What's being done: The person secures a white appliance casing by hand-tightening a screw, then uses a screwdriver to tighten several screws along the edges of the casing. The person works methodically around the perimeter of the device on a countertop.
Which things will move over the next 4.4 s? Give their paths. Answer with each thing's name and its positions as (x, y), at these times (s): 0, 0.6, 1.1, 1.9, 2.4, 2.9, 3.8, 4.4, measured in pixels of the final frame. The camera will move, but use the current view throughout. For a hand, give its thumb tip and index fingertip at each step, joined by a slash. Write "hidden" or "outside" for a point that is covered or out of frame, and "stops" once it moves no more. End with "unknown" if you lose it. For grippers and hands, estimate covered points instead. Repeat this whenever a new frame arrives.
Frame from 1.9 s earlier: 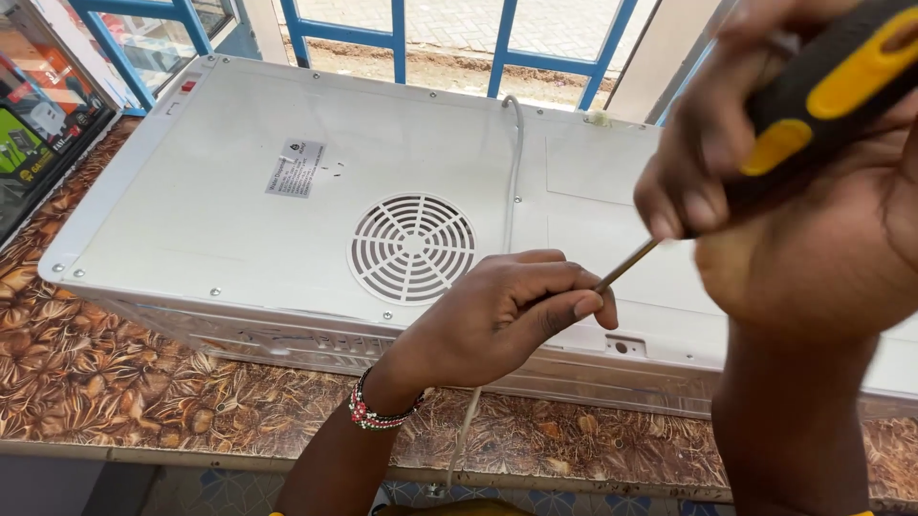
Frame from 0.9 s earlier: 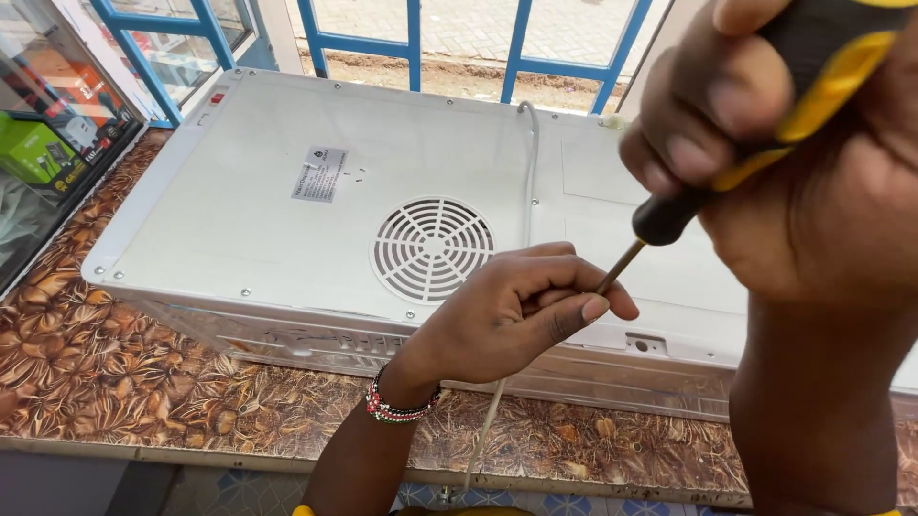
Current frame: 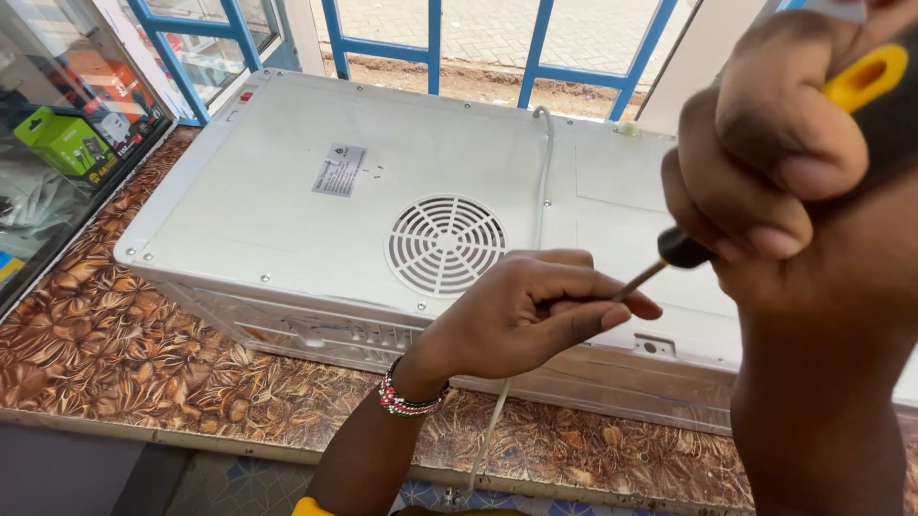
black and yellow screwdriver: (703, 241) (696, 219) (717, 221) outside (754, 5) outside outside outside
left hand: (620, 314)/(654, 306) (640, 319)/(599, 311) (586, 356)/(590, 323) (592, 249)/(557, 276) (633, 58)/(598, 102) (577, 29)/(573, 71) outside outside
right hand: (912, 98)/(793, 64) (607, 263)/(621, 243) (652, 267)/(596, 282) (845, 29)/(803, 66) (682, 45)/(666, 66) (606, 33)/(596, 51) (607, 38)/(595, 58) (605, 39)/(593, 62)

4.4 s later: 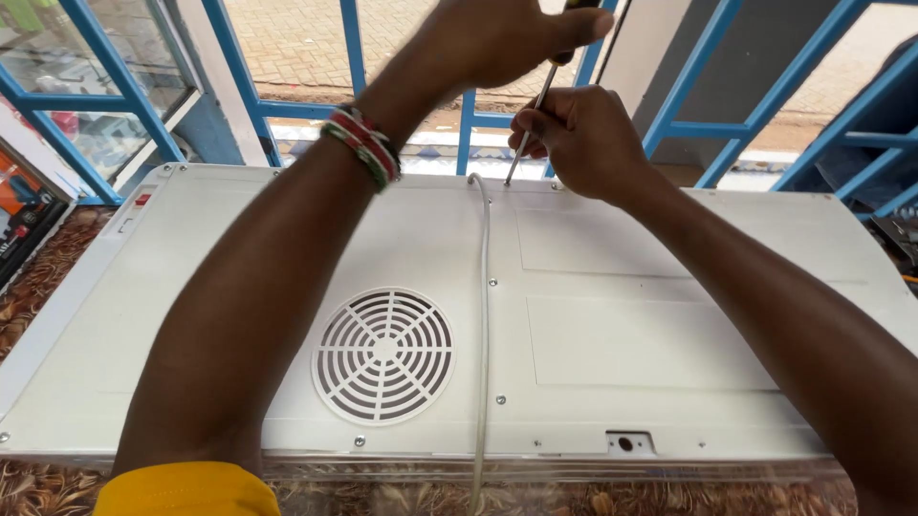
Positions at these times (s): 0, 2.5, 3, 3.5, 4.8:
black and yellow screwdriver: (559, 57) (514, 95) (528, 77) (522, 77) (407, 48)
left hand: (607, 30)/(575, 9) (557, 57)/(531, 32) (574, 104)/(520, 55) (529, 116)/(484, 127) (335, 41)/(327, 99)
right hand: (524, 115)/(516, 137) (471, 142)/(462, 160) (476, 164)/(477, 181) (478, 147)/(479, 164) (365, 121)/(370, 131)

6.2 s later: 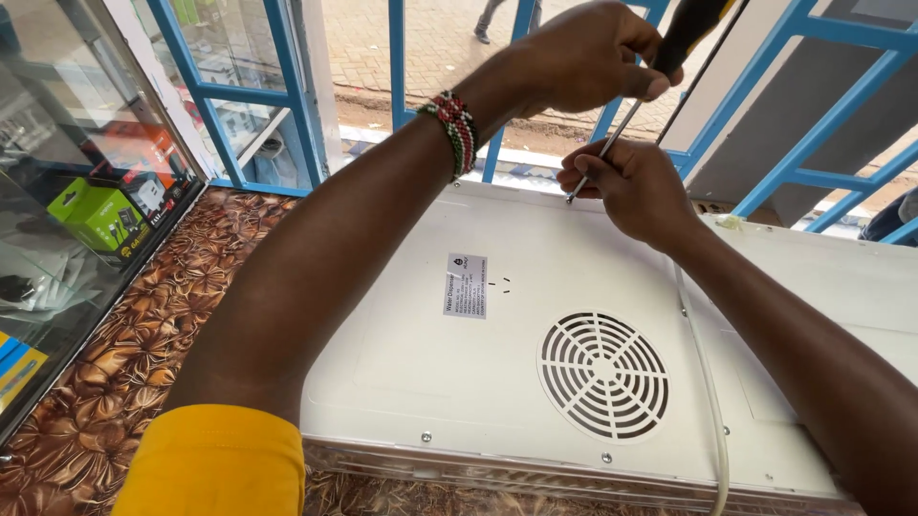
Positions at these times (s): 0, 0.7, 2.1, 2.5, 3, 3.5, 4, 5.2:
black and yellow screwdriver: (661, 69) (637, 60) (647, 67) (690, 81) (721, 48) (522, 58) (490, 62) (447, 41)
left hand: (669, 87)/(658, 87) (667, 77)/(631, 55) (690, 100)/(648, 83) (553, 175)/(558, 160) (508, 132)/(483, 156) (395, 70)/(425, 91) (438, 51)/(454, 56) (456, 50)/(458, 22)
right hand: (580, 157)/(567, 168) (572, 154)/(567, 175) (587, 159)/(576, 157) (606, 160)/(595, 144) (584, 116)/(580, 121) (454, 129)/(462, 145) (443, 141)/(455, 157) (428, 142)/(426, 164)

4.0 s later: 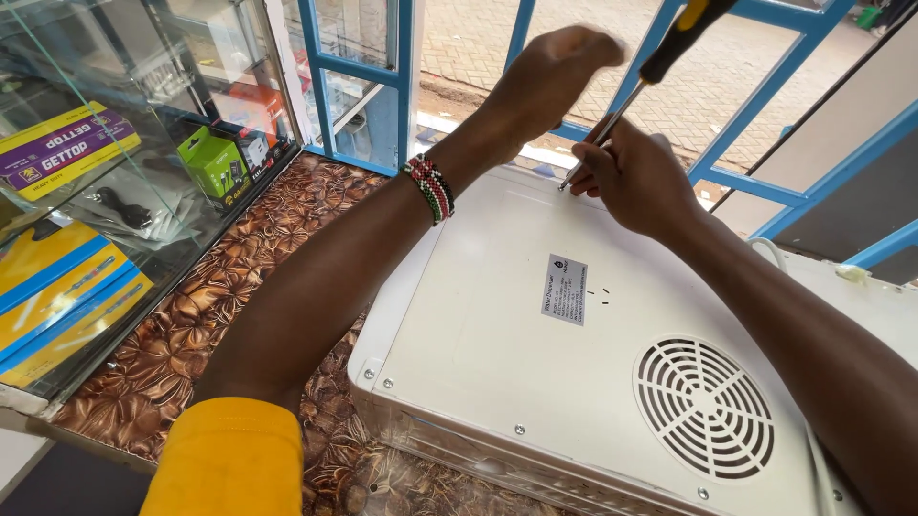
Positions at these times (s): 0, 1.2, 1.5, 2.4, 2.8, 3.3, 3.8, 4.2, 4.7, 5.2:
black and yellow screwdriver: (651, 72) (615, 45) (595, 44) (649, 47) (664, 38) (659, 32) (677, 61) (674, 74) (587, 19) (542, 21)
left hand: (616, 55)/(622, 62) (641, 57)/(630, 27) (639, 54)/(596, 37) (683, 76)/(663, 53) (695, 80)/(683, 55) (698, 72)/(676, 42) (584, 150)/(567, 112) (567, 194)/(572, 186) (436, 82)/(441, 96) (467, 8)/(493, 19)
right hand: (579, 145)/(585, 163) (560, 144)/(552, 165) (555, 143)/(556, 172) (581, 150)/(560, 159) (580, 152)/(558, 157) (583, 149)/(562, 148) (598, 139)/(588, 126) (608, 142)/(592, 130) (518, 86)/(513, 89) (490, 89)/(488, 98)

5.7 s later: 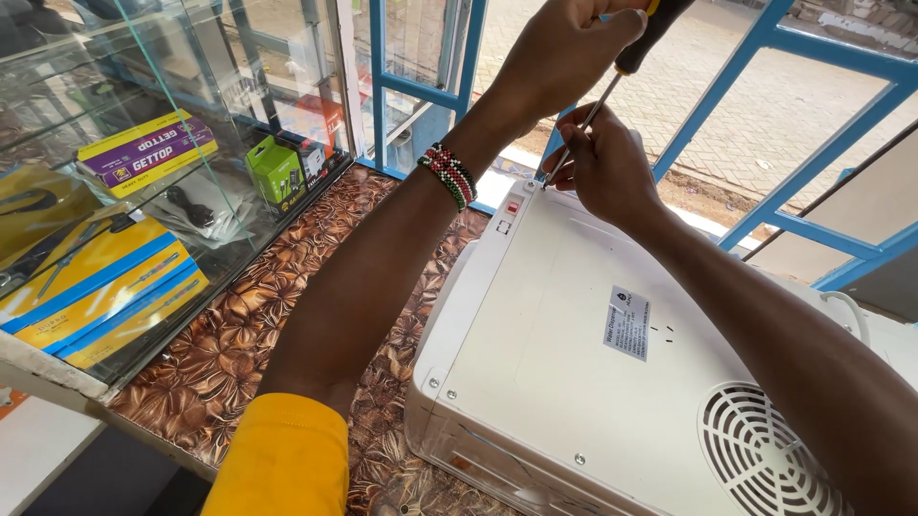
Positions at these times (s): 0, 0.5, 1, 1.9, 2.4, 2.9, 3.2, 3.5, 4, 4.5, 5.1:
black and yellow screwdriver: (627, 63) (602, 39) (623, 49) (619, 49) (620, 52) (600, 49) (623, 54) (616, 61) (630, 69) (563, 183) (550, 262)
left hand: (634, 21)/outside (652, 47)/(607, 40) (641, 72)/(613, 64) (639, 62)/(632, 51) (642, 73)/(626, 59) (653, 69)/(597, 62) (643, 73)/(632, 52) (601, 75)/(564, 79) (554, 189)/(550, 186) (447, 197)/(455, 194) (492, 270)/(534, 276)
right hand: (567, 126)/(564, 134) (548, 138)/(542, 150) (550, 133)/(546, 159) (557, 131)/(545, 153) (553, 134)/(542, 152) (546, 137)/(540, 155) (559, 135)/(544, 147) (571, 135)/(554, 139) (573, 127)/(567, 127) (474, 264)/(468, 276) (451, 371)/(448, 388)

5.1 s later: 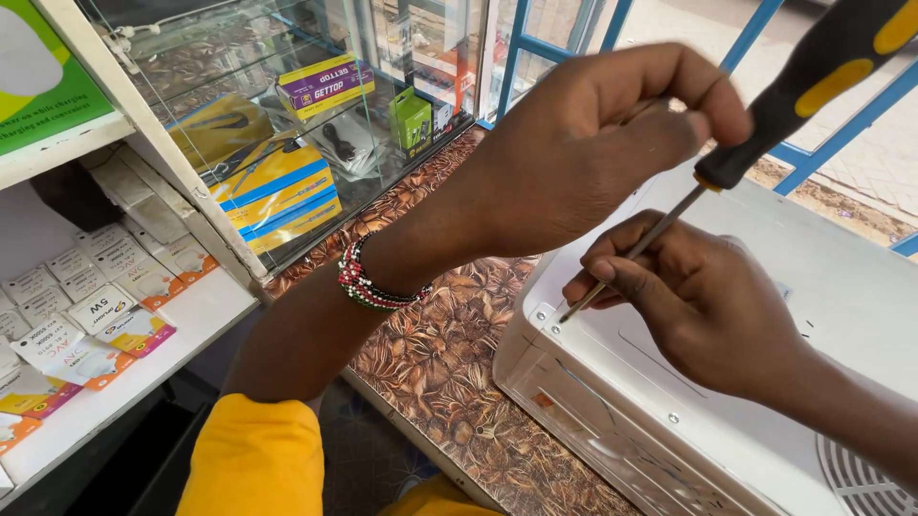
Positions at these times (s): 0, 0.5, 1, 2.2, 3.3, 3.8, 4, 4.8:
black and yellow screwdriver: (717, 172) (805, 70) (678, 238) (586, 188) (616, 190) (638, 186) (624, 197) (626, 181)
left hand: (693, 130)/(730, 142) (825, 162)/(871, 149) (824, 219)/(847, 197) (647, 220)/(595, 178) (674, 235)/(598, 191) (661, 233)/(597, 197) (671, 253)/(598, 181) (699, 212)/(595, 171)
right hand: (597, 261)/(584, 284) (593, 273)/(561, 307) (572, 312)/(548, 324) (532, 304)/(529, 301) (554, 297)/(538, 301) (554, 297)/(537, 302) (569, 291)/(550, 287) (562, 285)/(535, 290)

